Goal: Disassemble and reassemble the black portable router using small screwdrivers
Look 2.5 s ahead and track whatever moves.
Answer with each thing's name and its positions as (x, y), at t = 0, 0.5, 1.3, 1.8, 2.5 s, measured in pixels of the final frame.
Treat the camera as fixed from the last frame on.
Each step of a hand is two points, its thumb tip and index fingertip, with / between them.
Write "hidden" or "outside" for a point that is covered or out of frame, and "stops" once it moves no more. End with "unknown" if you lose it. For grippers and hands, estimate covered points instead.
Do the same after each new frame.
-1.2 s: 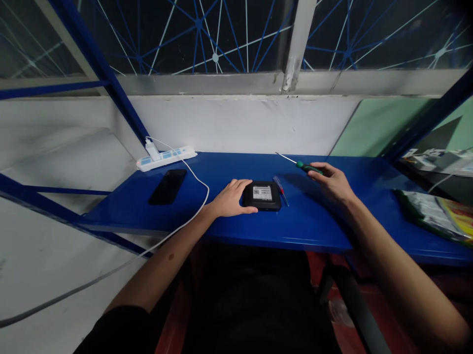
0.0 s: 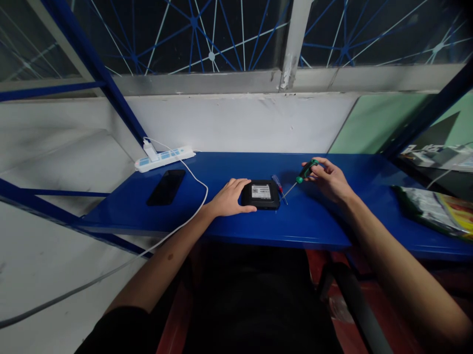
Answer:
green and black screwdriver: (300, 179) (301, 179) (313, 208) (310, 212) (309, 206)
right hand: (311, 167)/(311, 162) (306, 173)/(315, 158) (326, 216)/(332, 206) (324, 222)/(325, 217) (322, 216)/(318, 208)

